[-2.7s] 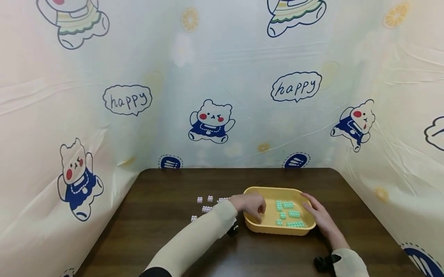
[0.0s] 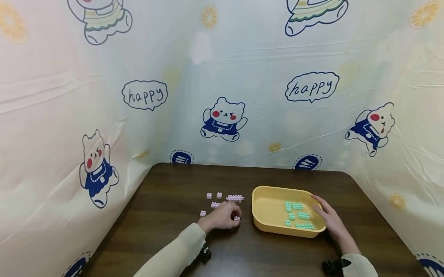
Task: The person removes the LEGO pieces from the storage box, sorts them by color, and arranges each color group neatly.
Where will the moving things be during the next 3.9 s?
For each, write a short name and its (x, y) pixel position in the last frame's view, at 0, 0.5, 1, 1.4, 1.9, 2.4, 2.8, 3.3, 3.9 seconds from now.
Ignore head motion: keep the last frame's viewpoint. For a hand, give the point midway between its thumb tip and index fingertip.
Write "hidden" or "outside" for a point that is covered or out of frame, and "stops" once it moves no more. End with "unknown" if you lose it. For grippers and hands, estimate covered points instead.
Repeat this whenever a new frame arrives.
left hand: (233, 221) (232, 221) (234, 215) (251, 201) (279, 206) (279, 209) (274, 213) (272, 211) (265, 223)

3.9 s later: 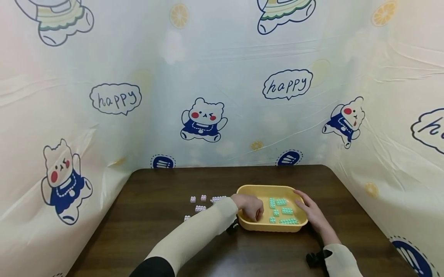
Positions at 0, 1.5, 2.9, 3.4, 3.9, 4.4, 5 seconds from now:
small square mint green brick: (273, 220) (275, 220) (208, 205) (180, 230) (181, 232) (181, 229) (182, 227)
left hand: (249, 222) (269, 220) (202, 208) (173, 232) (174, 234) (175, 231) (175, 226)

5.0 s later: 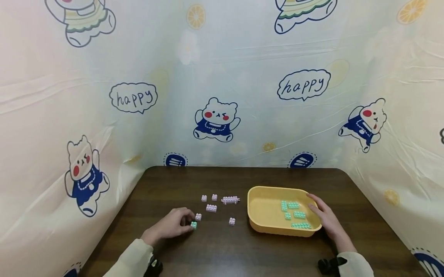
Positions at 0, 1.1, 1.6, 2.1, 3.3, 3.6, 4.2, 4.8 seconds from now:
left hand: (187, 224) (260, 185) (280, 200) (284, 202) (277, 201) (277, 203) (275, 205) (273, 205)

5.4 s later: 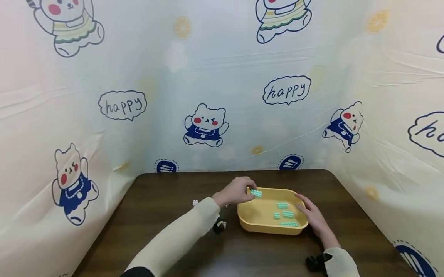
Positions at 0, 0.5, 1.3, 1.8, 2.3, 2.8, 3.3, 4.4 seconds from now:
rectangular mint green brick: (256, 193) (221, 203) (201, 228) stops
left hand: (249, 195) (213, 204) (194, 229) (192, 230) (192, 230) (193, 230) (194, 223) (274, 204)

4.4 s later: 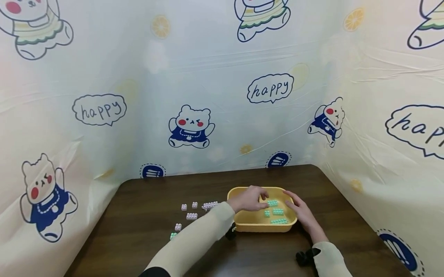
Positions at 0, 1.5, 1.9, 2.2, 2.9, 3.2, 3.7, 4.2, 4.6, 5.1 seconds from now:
small square mint green brick: (267, 213) (267, 212) (266, 211) (261, 204) (219, 204) (209, 214) (202, 225) (199, 229) stops
left hand: (263, 203) (262, 215) (261, 214) (257, 207) (216, 207) (206, 216) (198, 227) (194, 231) stops

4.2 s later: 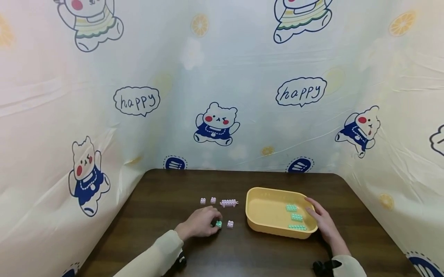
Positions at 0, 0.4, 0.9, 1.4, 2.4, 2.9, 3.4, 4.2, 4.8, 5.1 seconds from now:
left hand: (214, 225) (212, 225) (211, 224) (213, 225) (254, 201) (280, 207) (286, 219) (287, 226) (284, 226) (278, 222)

